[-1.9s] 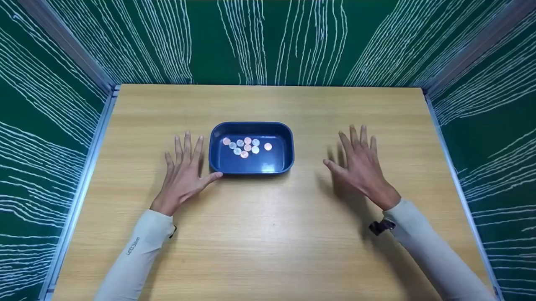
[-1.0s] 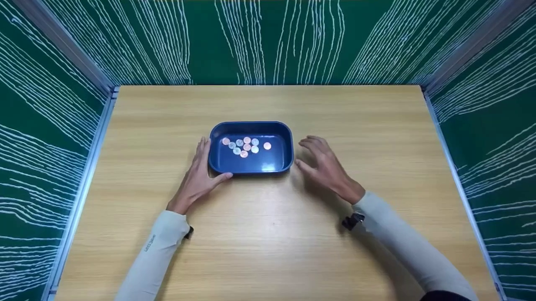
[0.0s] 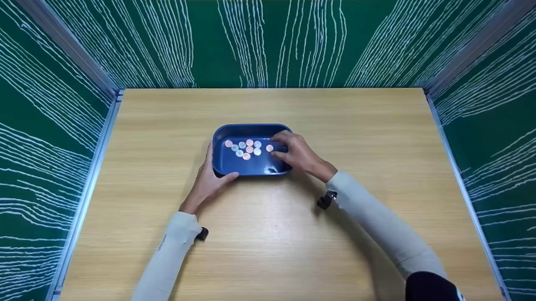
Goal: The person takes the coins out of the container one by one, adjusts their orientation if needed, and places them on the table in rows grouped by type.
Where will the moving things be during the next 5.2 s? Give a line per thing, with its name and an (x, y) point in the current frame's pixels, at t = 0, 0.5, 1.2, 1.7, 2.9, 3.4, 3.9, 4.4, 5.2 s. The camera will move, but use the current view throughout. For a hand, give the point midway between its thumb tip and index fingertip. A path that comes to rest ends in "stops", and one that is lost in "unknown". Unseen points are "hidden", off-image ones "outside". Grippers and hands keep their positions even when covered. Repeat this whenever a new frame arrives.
copper coin: (270, 148) (270, 148) hidden hidden (288, 149) (308, 157) (309, 162) (308, 163) hidden
right hand: (281, 147) (277, 146) (279, 147) (270, 150) (299, 147) (319, 155) (319, 161) (319, 161) (306, 141)

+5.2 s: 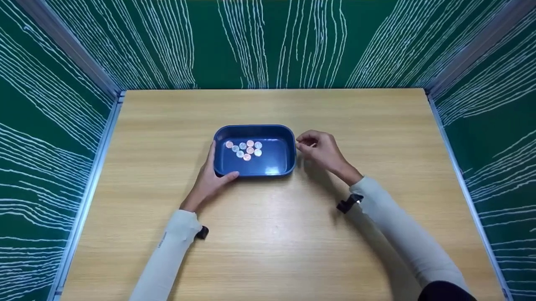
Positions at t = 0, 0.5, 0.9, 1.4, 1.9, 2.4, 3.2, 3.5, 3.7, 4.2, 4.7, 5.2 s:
silver coin: (258, 153) (258, 153) (258, 153) (258, 153) (257, 153) (258, 155) (262, 151) (270, 149) (273, 149) (288, 151) (304, 155) (309, 164)
right hand: (307, 142) (283, 143) (271, 147) (268, 149) (267, 149) (266, 153) (273, 147) (280, 146) (284, 147) (298, 148) (316, 153) (322, 164)

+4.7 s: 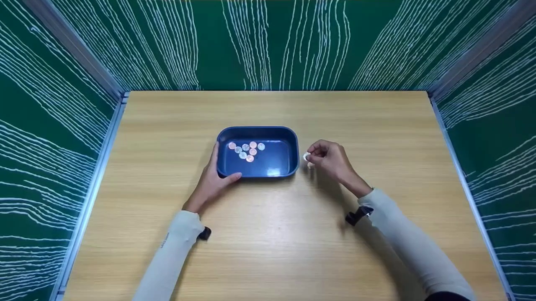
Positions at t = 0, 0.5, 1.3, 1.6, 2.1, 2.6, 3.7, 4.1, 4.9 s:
silver coin: (307, 156) (312, 166) (312, 175) stops
right hand: (318, 155) (325, 166) (323, 173) (323, 174) (322, 157) (307, 144) (275, 143) stops

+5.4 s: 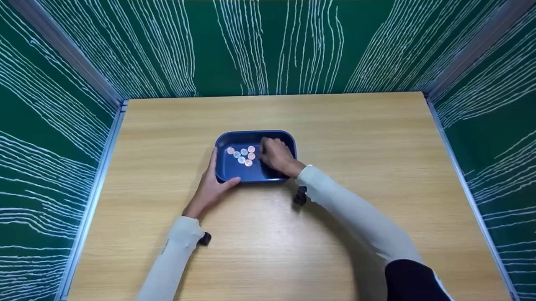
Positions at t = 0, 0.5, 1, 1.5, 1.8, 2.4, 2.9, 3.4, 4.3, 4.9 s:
silver coin: (262, 153) (266, 154) (282, 155) (303, 162) (313, 169) (320, 176) (320, 177) hidden hidden hidden
right hand: (272, 151) (280, 152) (295, 154) (315, 162) (326, 168) (332, 175) (331, 171) (318, 155) (272, 153) (260, 157)

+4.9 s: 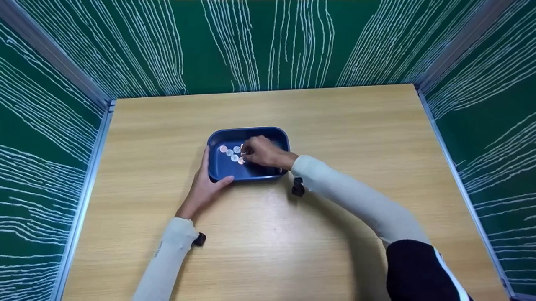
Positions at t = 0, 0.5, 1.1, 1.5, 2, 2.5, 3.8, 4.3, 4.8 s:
silver coin: (234, 158) (234, 158) (241, 155) (245, 153) (251, 150) (270, 145) (319, 167) (323, 171) (322, 171)
right hand: (254, 155) (249, 157) (244, 158) (249, 153) (264, 147) (283, 143) (332, 166) stops

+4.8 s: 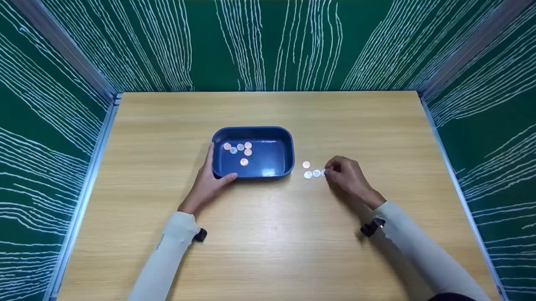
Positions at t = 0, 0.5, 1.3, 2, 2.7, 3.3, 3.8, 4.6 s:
copper coin: (244, 161) (244, 161) (244, 161) (244, 161) hidden hidden (285, 145) (319, 157)
right hand: (337, 168) (319, 152) (271, 148) (255, 158) (256, 160) (272, 150) (294, 144) (330, 156)

